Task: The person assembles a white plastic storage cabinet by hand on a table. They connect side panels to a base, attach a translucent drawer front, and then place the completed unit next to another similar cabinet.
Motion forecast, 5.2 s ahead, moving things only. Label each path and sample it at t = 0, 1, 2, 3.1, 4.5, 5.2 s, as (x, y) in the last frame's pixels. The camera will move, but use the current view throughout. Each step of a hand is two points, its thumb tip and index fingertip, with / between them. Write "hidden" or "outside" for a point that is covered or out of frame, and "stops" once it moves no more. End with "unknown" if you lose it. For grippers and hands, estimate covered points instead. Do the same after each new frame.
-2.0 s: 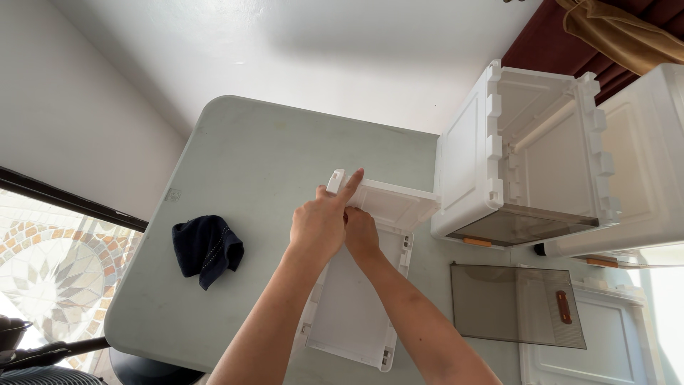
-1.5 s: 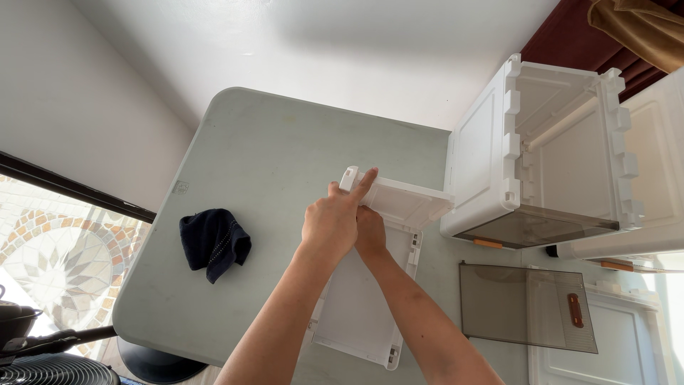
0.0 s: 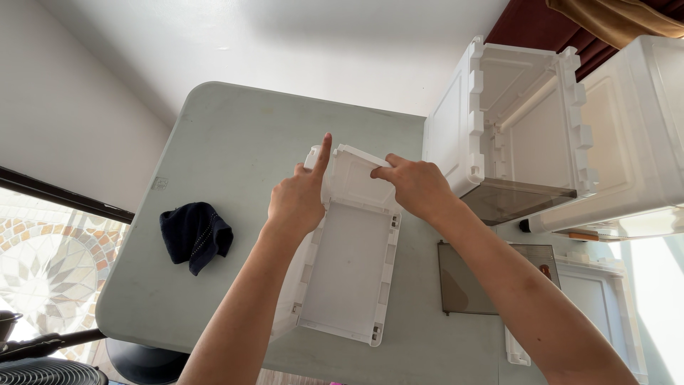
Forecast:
left hand: (306, 205)/(325, 136) (307, 204)/(337, 147) (311, 200)/(340, 148) (318, 198)/(342, 152) (304, 202)/(331, 134) (299, 195)/(318, 128)
right hand: (407, 182)/(376, 177) (390, 192)/(367, 194) (337, 197)/(338, 189) (327, 198)/(327, 198) (383, 198)/(386, 196) (385, 195)/(385, 196)

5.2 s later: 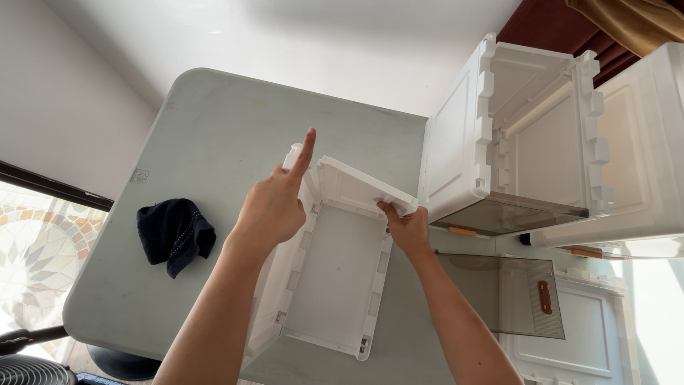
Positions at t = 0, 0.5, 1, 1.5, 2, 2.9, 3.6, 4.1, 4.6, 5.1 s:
left hand: (286, 203)/(309, 129) (282, 201)/(305, 129) (293, 211)/(317, 133) (297, 210)/(320, 135) (291, 209)/(321, 137) (293, 209)/(328, 163) (296, 216)/(285, 146) (295, 209)/(292, 155) (296, 211)/(299, 153) (296, 213)/(298, 152)
right hand: (381, 203)/(381, 203) (383, 204)/(383, 202) (379, 208)/(379, 204) (378, 210)/(381, 211) (381, 211)/(376, 210) (381, 210)/(392, 180) (369, 181)/(352, 170) (371, 182)/(354, 177) stops

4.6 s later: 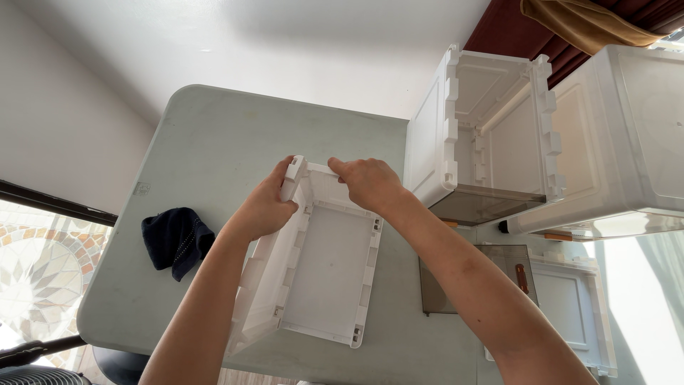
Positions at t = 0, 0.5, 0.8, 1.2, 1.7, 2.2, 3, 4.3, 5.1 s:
partly assembled white plastic cabinet: (318, 251) (320, 251) (319, 253) (319, 256) (316, 269) (324, 261) (293, 242) stops
smoky translucent drawer front with brown handle: (478, 279) (478, 279) (478, 279) (478, 279) (478, 279) (478, 279) (478, 279) (450, 276) (450, 285)
left hand: (291, 207)/(290, 155) (291, 209)/(290, 154) (303, 213)/(293, 157) (317, 192)/(286, 158) (268, 304)/(249, 249) (262, 326)/(252, 274) (233, 294)/(214, 247) (454, 334)/(438, 295) (446, 328)/(430, 299)
right hand: (356, 179)/(340, 173) (356, 179)/(341, 174) (350, 180)/(340, 172) (343, 179)/(339, 152) (397, 249)/(407, 228) (358, 315)/(365, 299) (349, 286)/(354, 268) (479, 320)/(478, 303) (489, 314)/(494, 282)

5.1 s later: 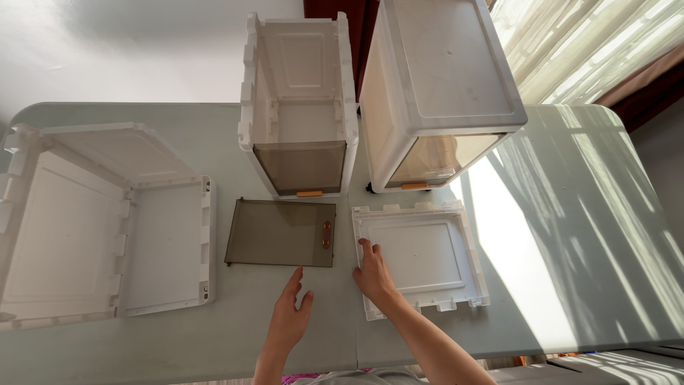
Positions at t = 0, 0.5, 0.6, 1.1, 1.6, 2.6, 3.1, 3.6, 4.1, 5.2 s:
partly assembled white plastic cabinet: (118, 225) (118, 225) (118, 225) (118, 225) (118, 225) (118, 225) (118, 225) (118, 225) (125, 231) (148, 225)
white plastic side panel with tabs: (417, 258) (415, 247) (418, 237) (358, 233) (272, 217) (188, 251) (181, 251) (226, 234) (217, 228) (192, 223)
left hand: (309, 292)/(298, 268) (312, 285)/(303, 259) (309, 279)/(299, 252) (277, 262)/(264, 241) (200, 282)/(232, 277) (141, 328)/(149, 313) (198, 344)/(194, 304) (110, 302)/(101, 255) (46, 253)/(11, 213) (28, 259)/(13, 212)
right hand: (359, 271)/(361, 241) (384, 261)/(376, 223) (391, 241)/(376, 210) (347, 175)/(341, 156) (350, 173)/(345, 155) (237, 207)/(259, 186) (192, 224)/(228, 171) (241, 210)/(255, 155) (224, 204)/(237, 148) (188, 209)/(191, 148)

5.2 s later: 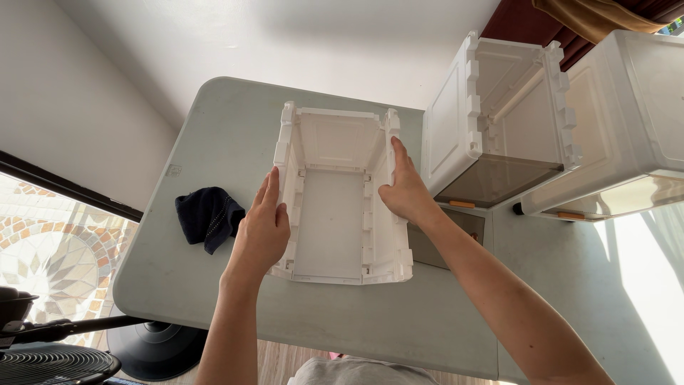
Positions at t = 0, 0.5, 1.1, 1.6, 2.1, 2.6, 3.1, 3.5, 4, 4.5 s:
partly assembled white plastic cabinet: (331, 198) (330, 196) (329, 196) (327, 195) (330, 196) (330, 196) (324, 200) (327, 196) (321, 183) (323, 166)
white plastic side panel with tabs: (388, 203) (386, 202) (391, 203) (387, 202) (379, 202) (377, 202) (382, 205) (382, 199) (367, 209) (331, 209)
left hand: (280, 208)/(272, 168) (279, 209)/(272, 169) (279, 209)/(272, 168) (280, 210)/(273, 170) (279, 212)/(273, 169) (307, 195)/(282, 158) (396, 251)/(361, 212) (381, 260)/(363, 221) (332, 253)/(337, 212) (285, 219)/(296, 192)
right hand: (387, 191)/(396, 138) (383, 190)/(391, 137) (389, 195)/(388, 139) (388, 193)/(388, 136) (375, 192)/(383, 137) (372, 186)/(384, 135) (374, 164)/(380, 135) (389, 191)/(370, 179) (374, 202)/(370, 180) (343, 200)/(350, 178)

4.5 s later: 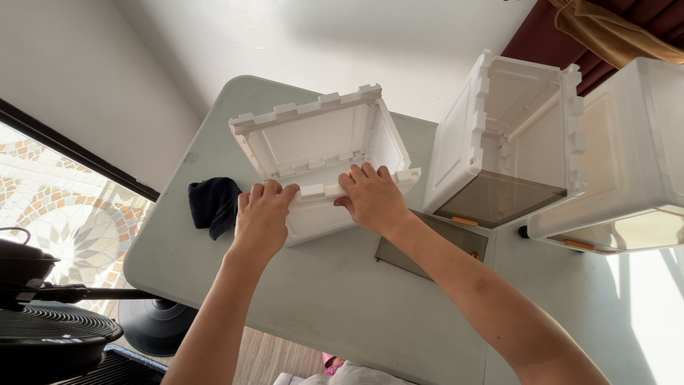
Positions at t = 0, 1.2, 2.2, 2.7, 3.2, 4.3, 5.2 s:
partly assembled white plastic cabinet: (323, 166) (320, 164) (321, 162) (319, 163) (320, 162) (304, 152) (313, 146)
white plastic side panel with tabs: (324, 209) (323, 209) (333, 205) (330, 206) (305, 196) (267, 163) (274, 156)
left hand: (278, 212)/(292, 188) (287, 216)/(286, 202) (287, 215)/(288, 200) (290, 210)/(287, 193) (271, 196)/(269, 161) (330, 226)/(319, 173) (331, 216)/(324, 182)
right hand: (337, 201)/(346, 181) (339, 206)/(340, 188) (376, 190)/(373, 176) (374, 193)/(371, 176) (343, 208)/(337, 183) (363, 197)/(345, 179) (344, 206)/(346, 203)

